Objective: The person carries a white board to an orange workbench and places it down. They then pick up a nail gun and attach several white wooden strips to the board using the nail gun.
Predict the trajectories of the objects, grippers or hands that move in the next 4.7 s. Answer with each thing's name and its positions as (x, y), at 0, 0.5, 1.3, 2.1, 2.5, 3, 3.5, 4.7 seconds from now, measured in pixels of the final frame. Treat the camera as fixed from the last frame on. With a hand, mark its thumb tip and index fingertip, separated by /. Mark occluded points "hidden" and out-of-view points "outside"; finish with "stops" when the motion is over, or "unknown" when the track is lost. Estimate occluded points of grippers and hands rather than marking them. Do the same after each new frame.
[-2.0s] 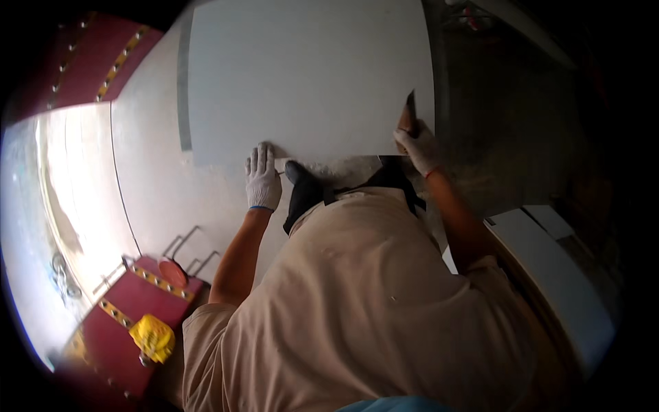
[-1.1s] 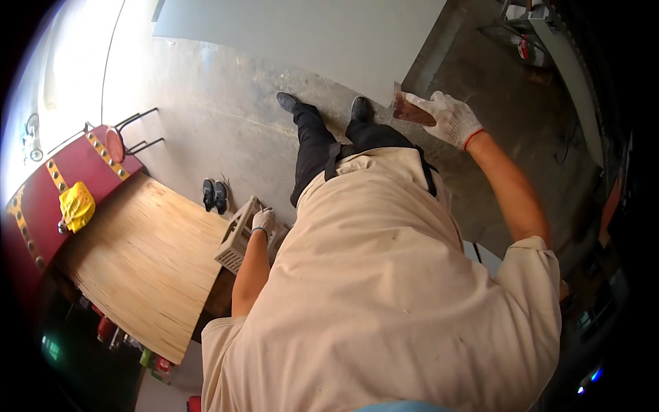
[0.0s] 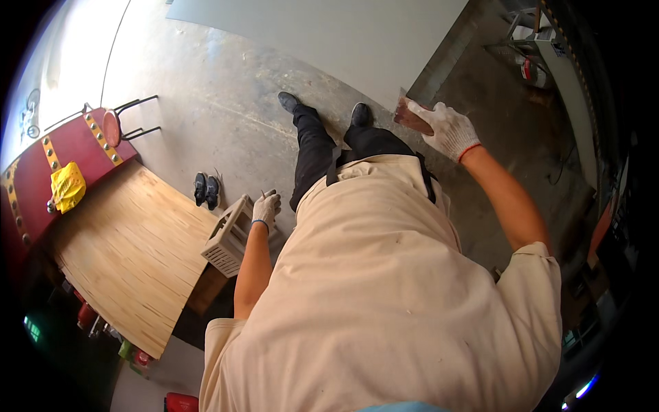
reddish-brown hand scraper: (412, 116) (355, 82) (325, 62) (304, 54) (243, 32) (211, 18) (203, 15) (174, 8)
thin pencil: (264, 194) (266, 196) (279, 202) (275, 201) (279, 210) (269, 198) (248, 184) hidden
left hand: (275, 195)/(275, 189) (278, 195)/(278, 188) (291, 201)/(288, 200) (284, 198)/(286, 193) (289, 207)/(289, 201) (276, 194)/(278, 189) (256, 179)/(258, 176) (258, 182)/(258, 179)
right hand: (429, 130)/(411, 103) (375, 98)/(357, 70) (343, 74)/(326, 46) (319, 68)/(301, 41) (258, 39)/(244, 20) (219, 23)/(212, 6) (208, 23)/(207, 5) (176, 13)/outside

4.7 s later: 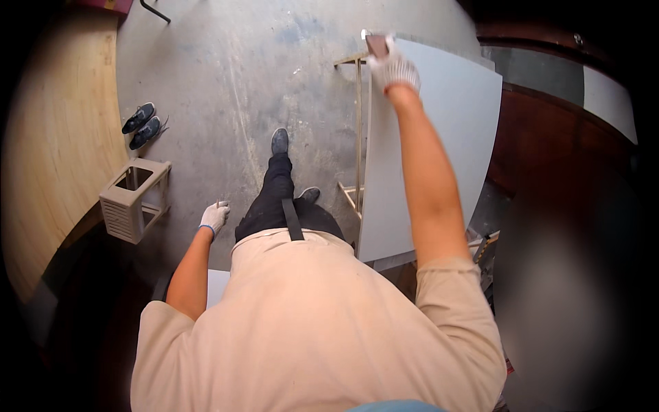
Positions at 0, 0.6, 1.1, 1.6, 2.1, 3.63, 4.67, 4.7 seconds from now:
reddish-brown hand scraper: (377, 45) (407, 221) (354, 304) (377, 274) (391, 248) (436, 270) hidden hidden
thin pencil: hidden hidden hidden hidden hidden (307, 135) (295, 192) (299, 183)
left hand: (229, 210)/(230, 206) (341, 159)/(369, 153) (342, 53)/(371, 46) (332, 244)/(347, 249) (345, 154)/(339, 149) (317, 147)/(308, 144) (303, 205)/(295, 194) (311, 195)/(301, 179)
right hand: (374, 58)/(388, 40) (397, 229)/(417, 216) (352, 304)/(343, 303) (371, 274)/(368, 273) (387, 246)/(388, 250) (433, 271)/(428, 267) (450, 266)/(450, 265) (444, 271)/(444, 269)

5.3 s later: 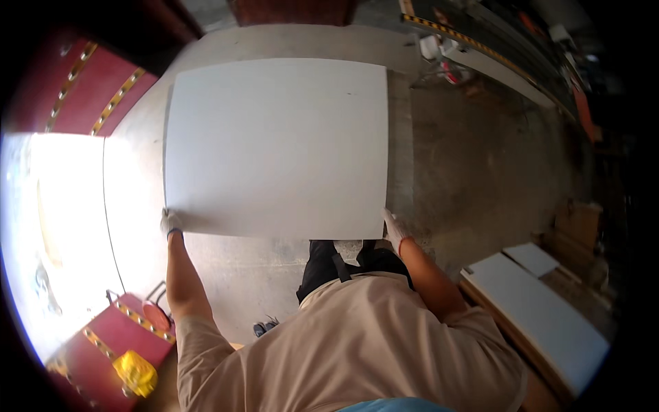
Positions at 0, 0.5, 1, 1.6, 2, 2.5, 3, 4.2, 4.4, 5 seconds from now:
large white board: (278, 146) (310, 185) (341, 182) (465, 181) (491, 198) (519, 185) (539, 194) (539, 243) (538, 243) (532, 258)
left hand: (168, 206)/(164, 205) (192, 231)/(198, 235) (205, 240)/(206, 247) (368, 162)/(357, 166) (459, 141)/(454, 136) (530, 120)/(524, 121) (558, 139)/(558, 135) (559, 244)/(558, 242) (557, 245)/(557, 242) (561, 263)/(559, 261)
right hand: (382, 209)/(379, 214) (406, 228)/(409, 230) (436, 210)/(436, 207) (509, 228)/(499, 234) (506, 247)/(503, 249) (524, 236)/(521, 236) (536, 248)/(532, 249) (531, 255)/(527, 250) (531, 257)/(526, 252) (532, 281)/(526, 278)

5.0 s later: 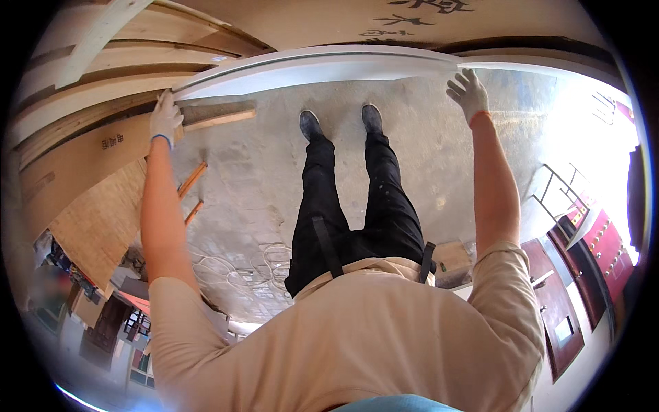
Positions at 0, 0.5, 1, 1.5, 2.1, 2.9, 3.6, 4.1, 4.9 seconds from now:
large white board: (317, 72) (320, 71) (319, 94) (315, 100) (334, 85) (313, 71) (292, 75) (284, 73) (309, 93)
large white board: (314, 53) (318, 57) (317, 84) (314, 87) (326, 76) (310, 50) (274, 52) (267, 61) (244, 85)
thin pencil: hidden hidden hidden hidden hidden (272, 231) (265, 268) (279, 273) (305, 287)
left hand: (172, 95)/(173, 94) (203, 94)/(189, 83) (208, 129)/(194, 109) (209, 133)/(196, 114) (227, 110)/(215, 99) (282, 228)/(284, 229) (268, 264)/(277, 263) (283, 269)/(289, 263) (306, 281)/(311, 274)
right hand: (471, 70)/(462, 69) (427, 85)/(436, 58) (422, 122)/(435, 92) (421, 127)/(435, 98) (422, 106)/(428, 82) (416, 77)/(425, 52) (342, 78)/(337, 42) (348, 87)/(339, 53) (323, 98)/(332, 92)

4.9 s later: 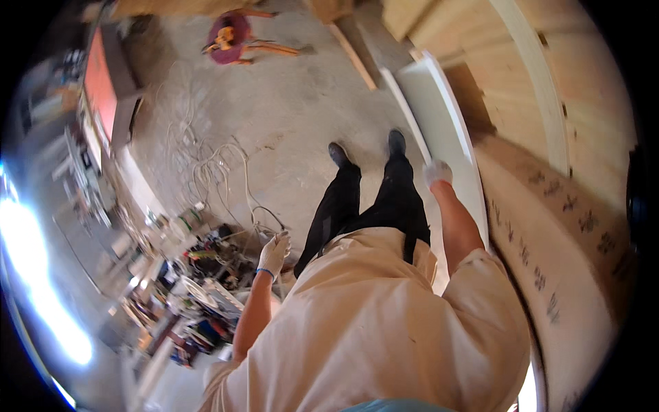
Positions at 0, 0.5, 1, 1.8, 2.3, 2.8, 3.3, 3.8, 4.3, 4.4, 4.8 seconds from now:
large white board: (422, 149) (362, 128) (203, 132) (119, 82) (89, 78) (72, 93) (65, 103) (66, 102) (70, 90) stops
thin pencil: (277, 238) hidden hidden hidden (115, 128) (98, 93) (84, 103) hidden hidden hidden hidden
left hand: (286, 236)/(290, 234) (282, 234)/(286, 228) (213, 206)/(220, 202) (173, 159)/(179, 160) (114, 123)/(117, 122) (95, 90)/(98, 86) (81, 102)/(85, 99) (81, 107)/(82, 106) (86, 95)/(87, 94) stops
right hand: (424, 163)/(430, 166) (436, 172)/(441, 170) (286, 113)/(300, 106) (157, 65)/(162, 56) (107, 54)/(108, 52) (66, 87)/(68, 84) (56, 106)/(57, 102) (63, 96)/(63, 96) (71, 83)/(71, 85) stops

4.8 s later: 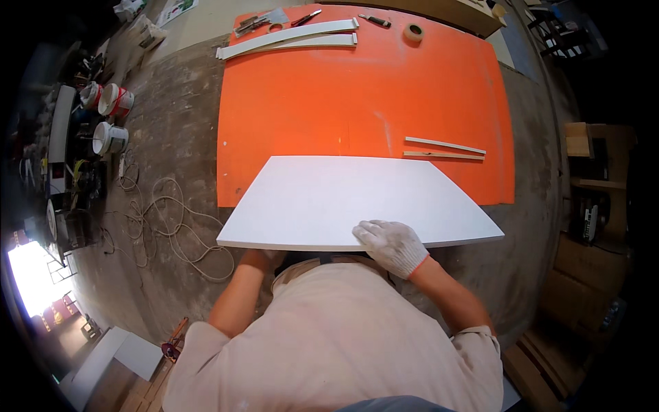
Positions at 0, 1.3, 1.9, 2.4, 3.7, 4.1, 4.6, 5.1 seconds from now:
large white board: (352, 201) (397, 169) (385, 208) (378, 157) (388, 144) stops
thin pencil: hidden hidden hidden hidden (429, 177) (466, 170) (490, 153) (491, 154)
left hand: (256, 209)/(272, 202) (184, 173)/(194, 170) (232, 257)/(232, 254) (281, 219)/(282, 217) (432, 181)/(420, 185) (466, 179)/(461, 180) (486, 155)/(481, 156) (508, 210)/(505, 210)
right hand: (367, 240)/(363, 231) (513, 180)/(500, 174) (483, 245)/(479, 238) (463, 200)/(457, 197) (464, 280)/(462, 282) (506, 277)/(501, 276) (532, 277)/(528, 281) (556, 214)/(554, 218)

